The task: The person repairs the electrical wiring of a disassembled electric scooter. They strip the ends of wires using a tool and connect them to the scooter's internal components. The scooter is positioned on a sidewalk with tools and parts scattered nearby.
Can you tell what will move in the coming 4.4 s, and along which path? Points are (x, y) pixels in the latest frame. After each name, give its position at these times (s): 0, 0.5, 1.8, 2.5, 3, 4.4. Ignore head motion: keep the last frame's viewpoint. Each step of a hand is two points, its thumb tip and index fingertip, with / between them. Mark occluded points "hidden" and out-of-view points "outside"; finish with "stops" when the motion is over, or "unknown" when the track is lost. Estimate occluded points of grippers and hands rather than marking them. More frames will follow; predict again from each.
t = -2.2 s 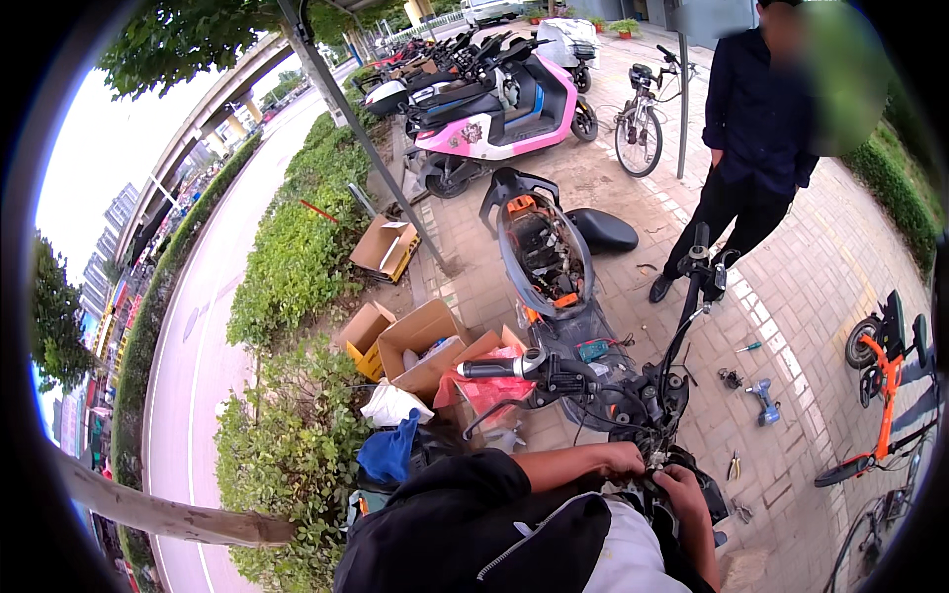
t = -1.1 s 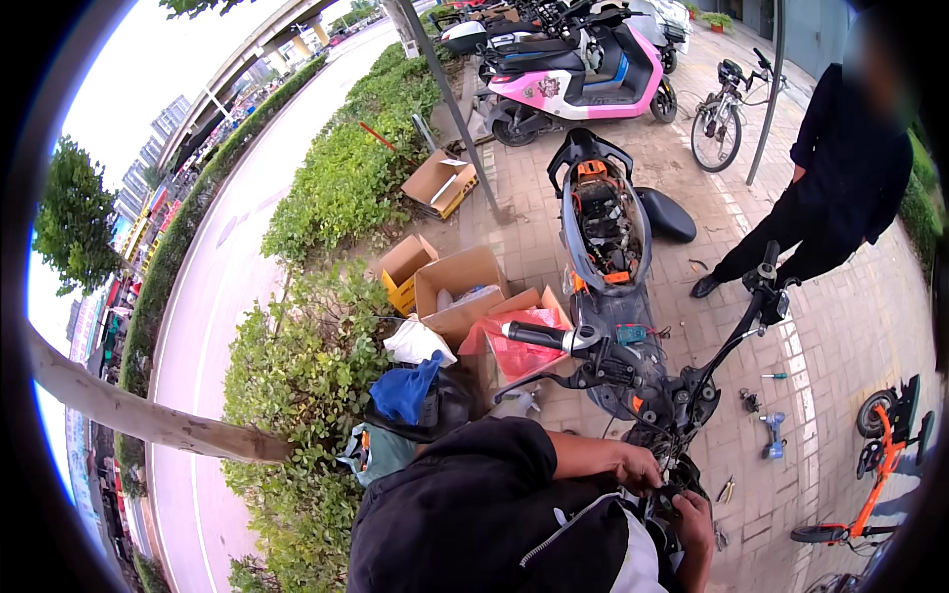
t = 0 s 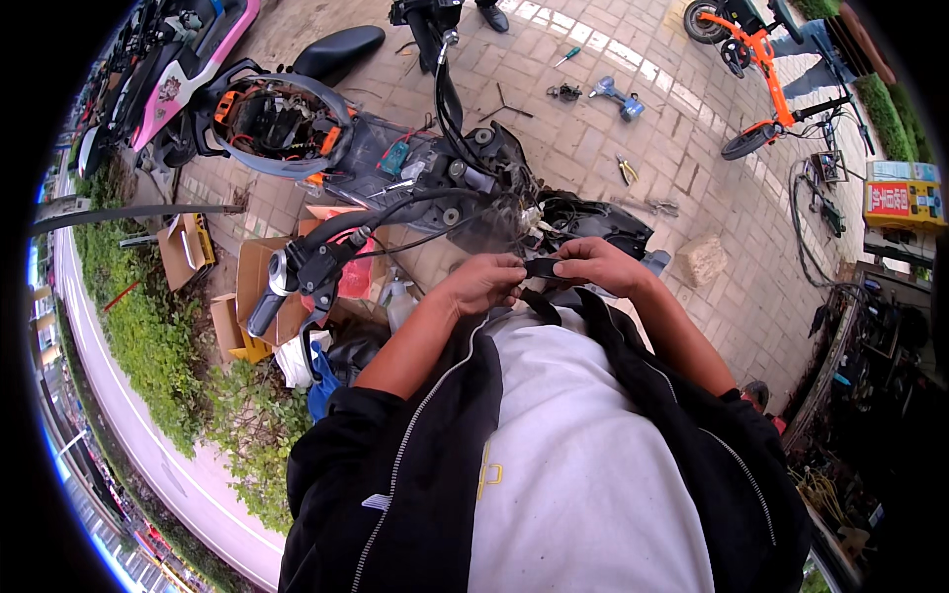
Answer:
black electrical tape roll: (541, 267) (541, 263) (532, 251) (520, 257) (571, 232) (490, 234)
thin black cable: (430, 240) (430, 236) hidden hidden (426, 237) (420, 270)
left hand: (524, 270)/(526, 271) (523, 263)/(524, 265) (524, 243)/(523, 249) (514, 247)/(518, 249) (519, 245)/(528, 251) (515, 248)/(525, 256)
right hand: (557, 267)/(551, 269) (556, 262)/(551, 269) (537, 252)/(531, 249) (515, 278)/(524, 258) (560, 253)/(558, 222) (475, 250)/(470, 210)

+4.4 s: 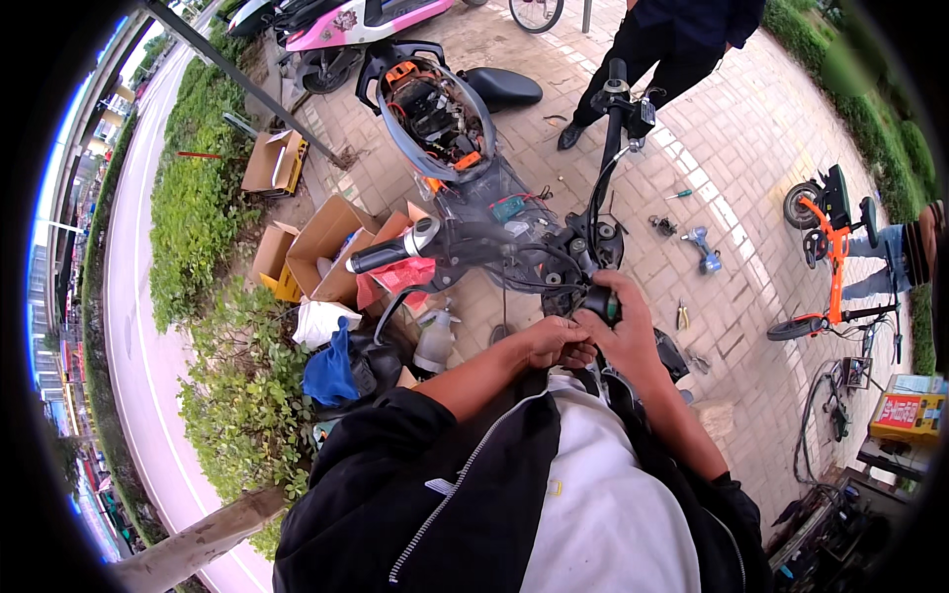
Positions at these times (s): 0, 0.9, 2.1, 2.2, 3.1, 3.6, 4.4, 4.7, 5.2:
black electrical tape roll: (601, 304) (575, 239) hidden hidden hidden (578, 359) (592, 346) stops
thin black cable: (504, 308) (489, 310) (482, 309) (480, 307) (501, 325) (524, 328) (518, 316) stops
left hand: (590, 330)/(593, 340) (564, 333)/(563, 333) (535, 337)/(526, 333) (533, 333)/(521, 335) (554, 353)/(543, 333) (561, 355)/(550, 349) (573, 342)/(567, 335) (569, 334)/(562, 329) (574, 338)/(570, 332)
right hand: (583, 310)/(596, 279) (553, 255)/(561, 228) (539, 321)/(532, 327) (537, 320)/(531, 326) (573, 335)/(552, 346) (578, 369)/(573, 359) (594, 362)/(594, 350) stops

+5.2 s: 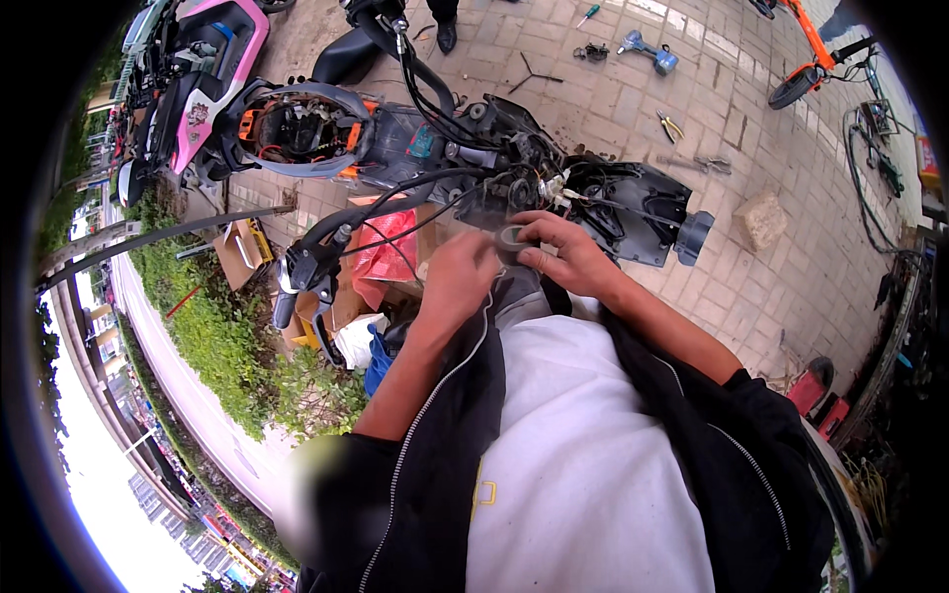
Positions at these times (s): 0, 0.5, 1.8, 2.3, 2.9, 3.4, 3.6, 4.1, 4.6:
black electrical tape roll: (512, 242) (516, 248) (481, 277) (483, 270) (448, 261) (469, 277) (459, 273) (469, 274) (480, 271)
thin black cable: (411, 268) (411, 271) (395, 288) (396, 286) (403, 295) (393, 278) (393, 280) (392, 282) (388, 287)
left hand: (492, 250)/(488, 245) (491, 253)/(493, 252) (463, 290)/(464, 280) (461, 288)/(462, 276) (467, 278)/(464, 291) (453, 267)/(456, 280) (454, 269)/(447, 267) (458, 263)/(451, 262) (459, 278)/(453, 279)
right hand: (523, 258)/(522, 242) (532, 253)/(523, 247) (490, 265)/(490, 276) (496, 262)/(490, 269) (470, 251)/(475, 245) (478, 280)/(472, 273) (473, 278)/(473, 273) (477, 283)/(479, 275) (487, 269)/(493, 275)

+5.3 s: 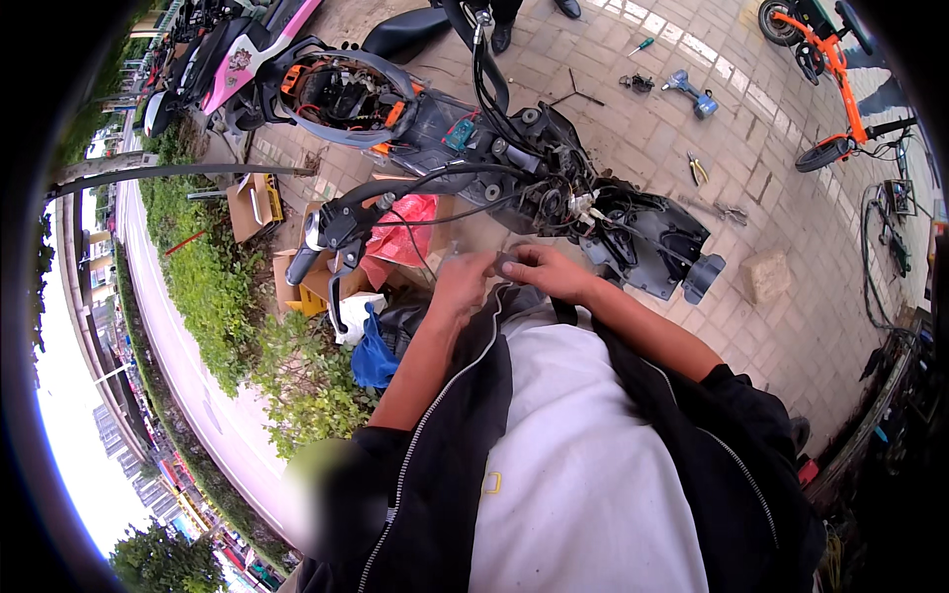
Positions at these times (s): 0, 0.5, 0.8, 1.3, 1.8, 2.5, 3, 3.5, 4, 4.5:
black electrical tape roll: (504, 265) (512, 250) (501, 265) (520, 258) (489, 242) (519, 256) (502, 252) (512, 250) stops
thin black cable: (423, 259) (420, 270) (426, 265) (423, 254) (427, 258) (434, 246) (435, 252) (431, 245) (441, 249) (436, 233)
left hand: (491, 251)/(490, 271) (494, 270)/(487, 271) (496, 262)/(494, 271) (493, 255)/(493, 266) (507, 262)/(496, 270) (497, 247)/(490, 266) (504, 251)/(497, 267) (488, 238)/(488, 261) (523, 264)/(509, 271) (489, 237)/(494, 256)
right hand: (506, 267)/(508, 268) (519, 245)/(515, 252) (521, 243)/(522, 236) (518, 245)/(513, 258) (515, 224)/(509, 222) (521, 235)/(512, 248) (521, 225)/(518, 230) (518, 233)/(509, 245) (510, 235)/(518, 233) (528, 236)/(519, 242)

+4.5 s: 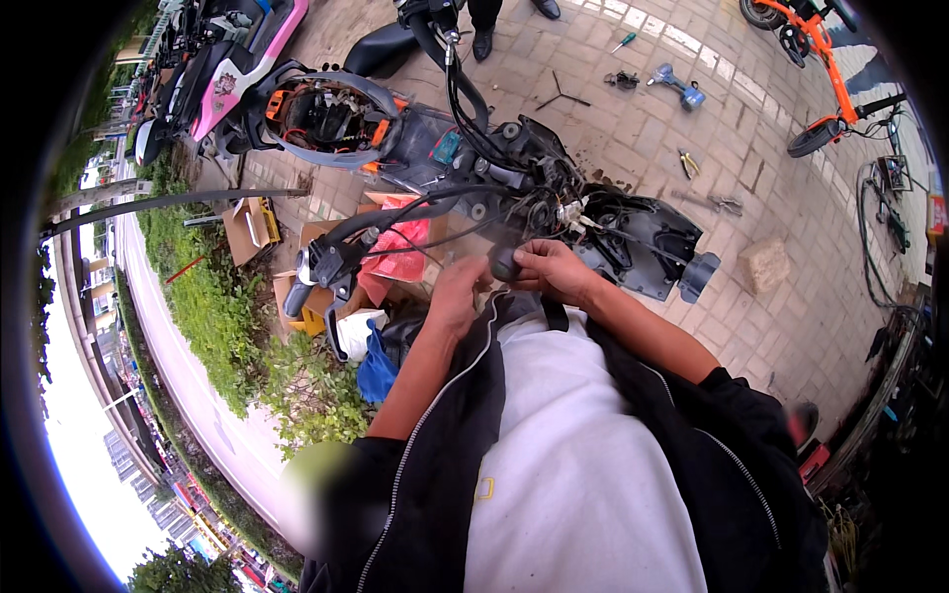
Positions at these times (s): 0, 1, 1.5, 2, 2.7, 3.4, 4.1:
black electrical tape roll: (504, 262) (502, 252) (524, 268) (541, 269) (544, 268) (540, 257) (540, 265)
thin black cable: (426, 256) (434, 265) (432, 265) (449, 262) (465, 266) (455, 263) (452, 284)
left hand: (478, 257)/(484, 275) (510, 275)/(501, 281) (502, 275)/(491, 280) (532, 250)/(534, 264) (546, 244)/(543, 247) (536, 238)/(542, 251) (522, 270)/(519, 280)
right hand: (517, 252)/(509, 258) (507, 242)/(512, 245) (525, 251)/(519, 265) (538, 260)/(535, 253) (538, 277)/(536, 267) (539, 254)/(538, 249) (523, 234)/(517, 249)

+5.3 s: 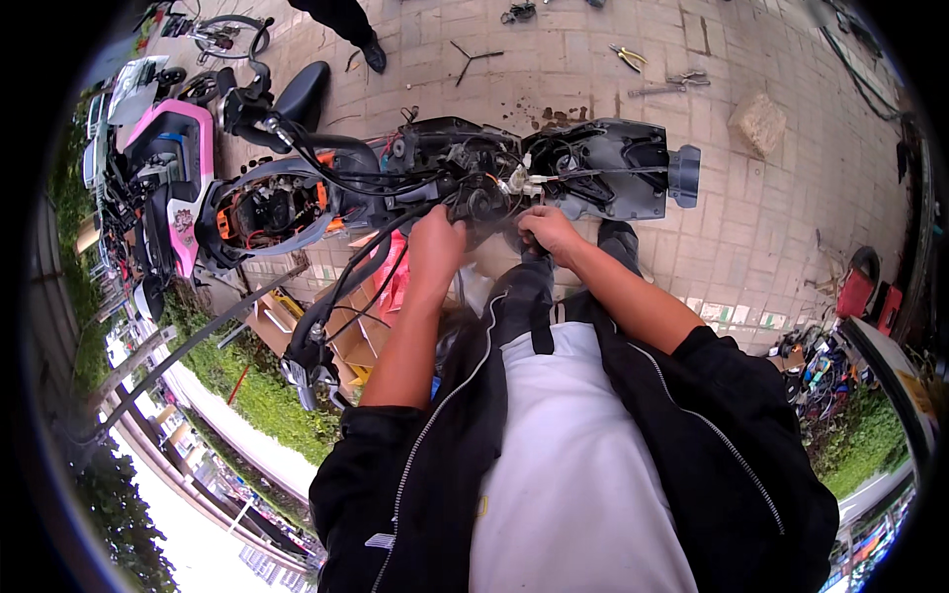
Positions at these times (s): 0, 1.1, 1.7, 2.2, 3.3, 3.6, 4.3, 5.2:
thin black cable: (378, 317) (463, 306) (473, 292) (480, 281) (486, 273) (483, 275) stops
left hand: (458, 223)/(448, 217) (453, 202)/(448, 201) stops
right hand: (520, 225)/(516, 225) (525, 196)/(520, 191) (504, 196)/(518, 188) (512, 201)/(519, 200) (529, 185)/(525, 174) (518, 190)/(518, 173) (512, 199)/(509, 191) (516, 186)/(517, 182)

